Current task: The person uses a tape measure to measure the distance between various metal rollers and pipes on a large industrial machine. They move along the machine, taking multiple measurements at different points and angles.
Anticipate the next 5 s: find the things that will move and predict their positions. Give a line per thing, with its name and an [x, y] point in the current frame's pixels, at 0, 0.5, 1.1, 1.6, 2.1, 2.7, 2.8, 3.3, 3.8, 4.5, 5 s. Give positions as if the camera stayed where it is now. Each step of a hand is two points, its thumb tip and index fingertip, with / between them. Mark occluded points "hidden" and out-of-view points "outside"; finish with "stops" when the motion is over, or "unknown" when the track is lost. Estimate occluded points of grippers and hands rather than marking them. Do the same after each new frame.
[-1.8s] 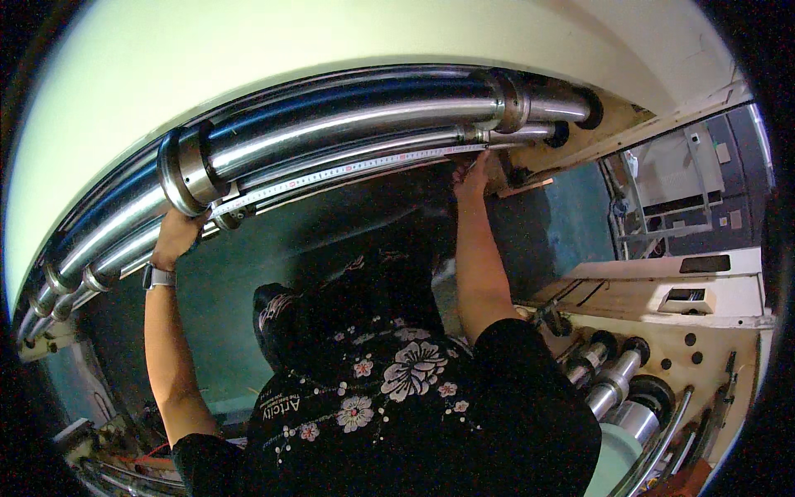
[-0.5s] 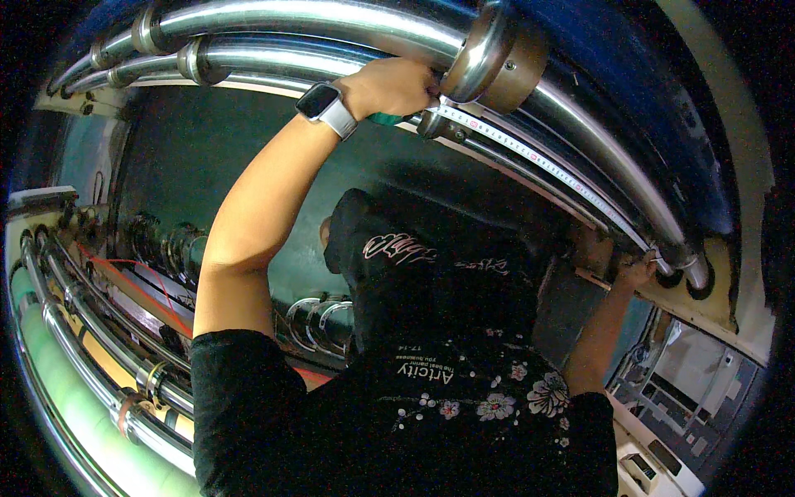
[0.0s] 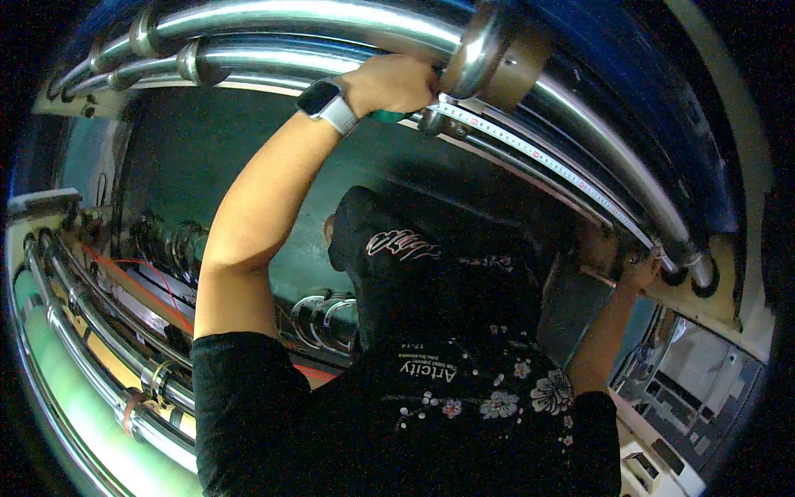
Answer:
left hand: [424, 93]/[414, 89] [405, 95]/[410, 81] [409, 97]/[413, 79] [404, 100]/[405, 84] [418, 99]/[411, 93] [419, 95]/[411, 91] [412, 96]/[403, 93] [399, 97]/[399, 83] [404, 96]/[403, 82] [395, 96]/[401, 74] [399, 94]/[399, 82]
right hand: [649, 245]/[645, 232] [623, 232]/[609, 223] [627, 233]/[613, 226] [639, 233]/[639, 230] [651, 233]/[646, 229] [652, 240]/[650, 233] [652, 242]/[648, 234] [623, 232]/[614, 219] [629, 231]/[619, 221] [633, 230]/[623, 216] [645, 238]/[641, 237]

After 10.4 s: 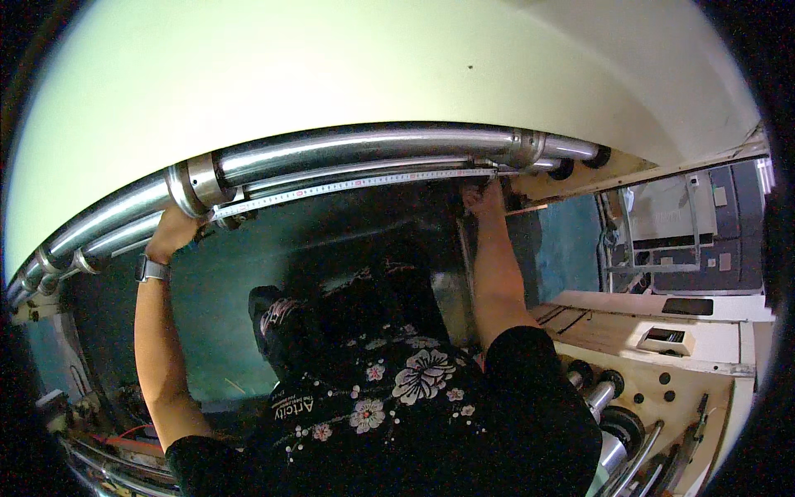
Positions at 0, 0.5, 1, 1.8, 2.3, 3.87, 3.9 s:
right hand: [487, 172]/[478, 175] [491, 177]/[475, 177] [491, 168]/[476, 168] [491, 175]/[493, 181] [511, 169]/[506, 163] [493, 174]/[479, 170] [488, 174]/[473, 172]

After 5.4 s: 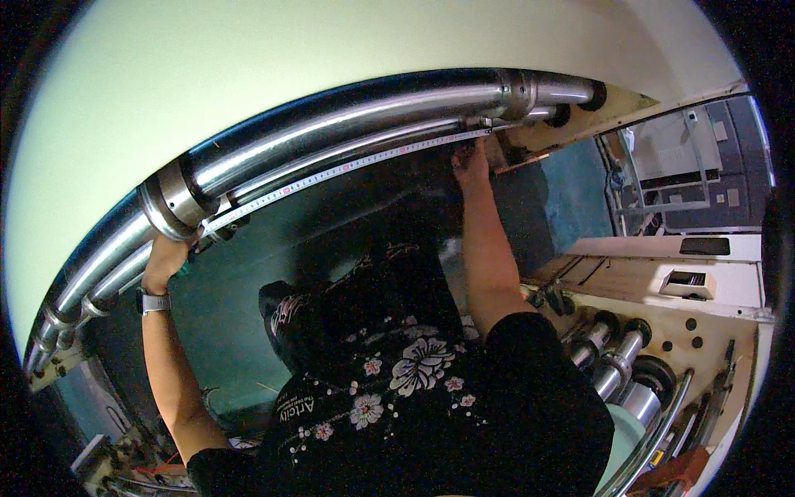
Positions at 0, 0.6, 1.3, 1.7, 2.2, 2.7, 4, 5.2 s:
left hand: [199, 230]/[195, 218] [197, 236]/[193, 217] [205, 223]/[205, 212] stops
right hand: [480, 135]/[468, 137] [495, 124]/[496, 121] [512, 115]/[509, 113] stops

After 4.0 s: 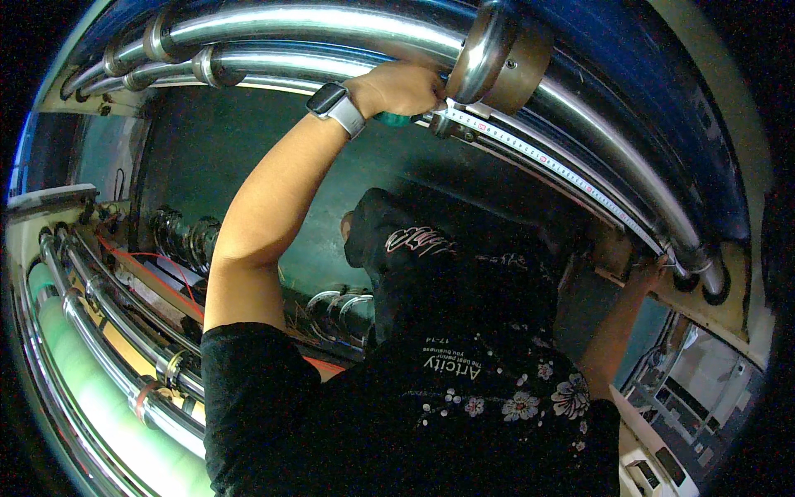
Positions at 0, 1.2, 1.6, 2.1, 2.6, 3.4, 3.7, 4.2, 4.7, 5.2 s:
green tape measure with white blade: [563, 171] [565, 169] [566, 173] [572, 182] [567, 181] [567, 181] [576, 184] [559, 174] [576, 178] [567, 170]
left hand: [442, 103]/[436, 96] [445, 104]/[436, 95] [442, 102]/[435, 95] [432, 100]/[431, 90] [421, 105]/[423, 90] [428, 101]/[421, 94] [424, 103]/[425, 89] [433, 102]/[429, 89] [453, 98]/[450, 96] [448, 103]/[438, 92]
right hand: [665, 256]/[660, 252] [665, 257]/[660, 250] [669, 264]/[664, 250] [649, 258]/[641, 235] [644, 246]/[639, 229] [644, 245]/[637, 232] [660, 266]/[657, 256] [666, 264]/[661, 247] [673, 276]/[673, 263] [646, 249]/[655, 248]

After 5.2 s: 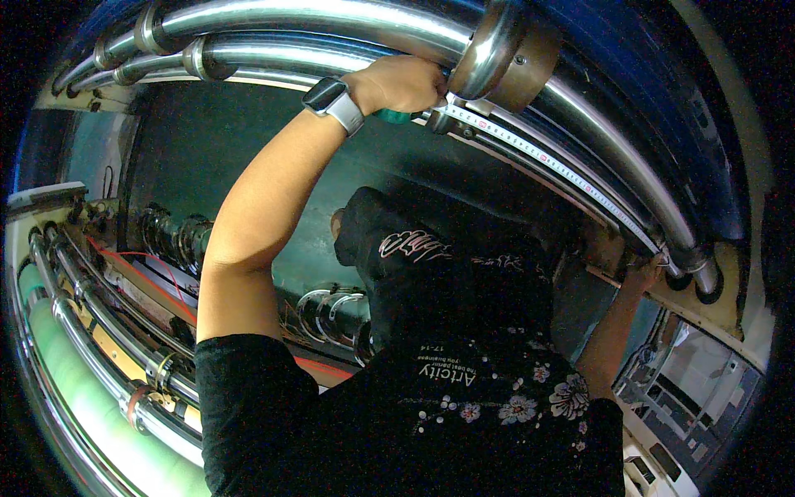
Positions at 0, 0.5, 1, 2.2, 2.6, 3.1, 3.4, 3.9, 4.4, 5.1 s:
left hand: [445, 100]/[435, 88] [441, 101]/[430, 89] [447, 96]/[445, 96] [442, 103]/[431, 94] [446, 102]/[436, 93] [451, 102]/[437, 92] [449, 102]/[437, 92] [422, 99]/[419, 88] stops
right hand: [639, 249]/[648, 248] [662, 263]/[654, 245] [661, 264]/[657, 261] [655, 260]/[654, 247] [644, 255]/[659, 254] [659, 265]/[654, 257] [659, 259]/[657, 251] [642, 255]/[627, 241] [641, 252]/[632, 236] [658, 261]/[657, 248]

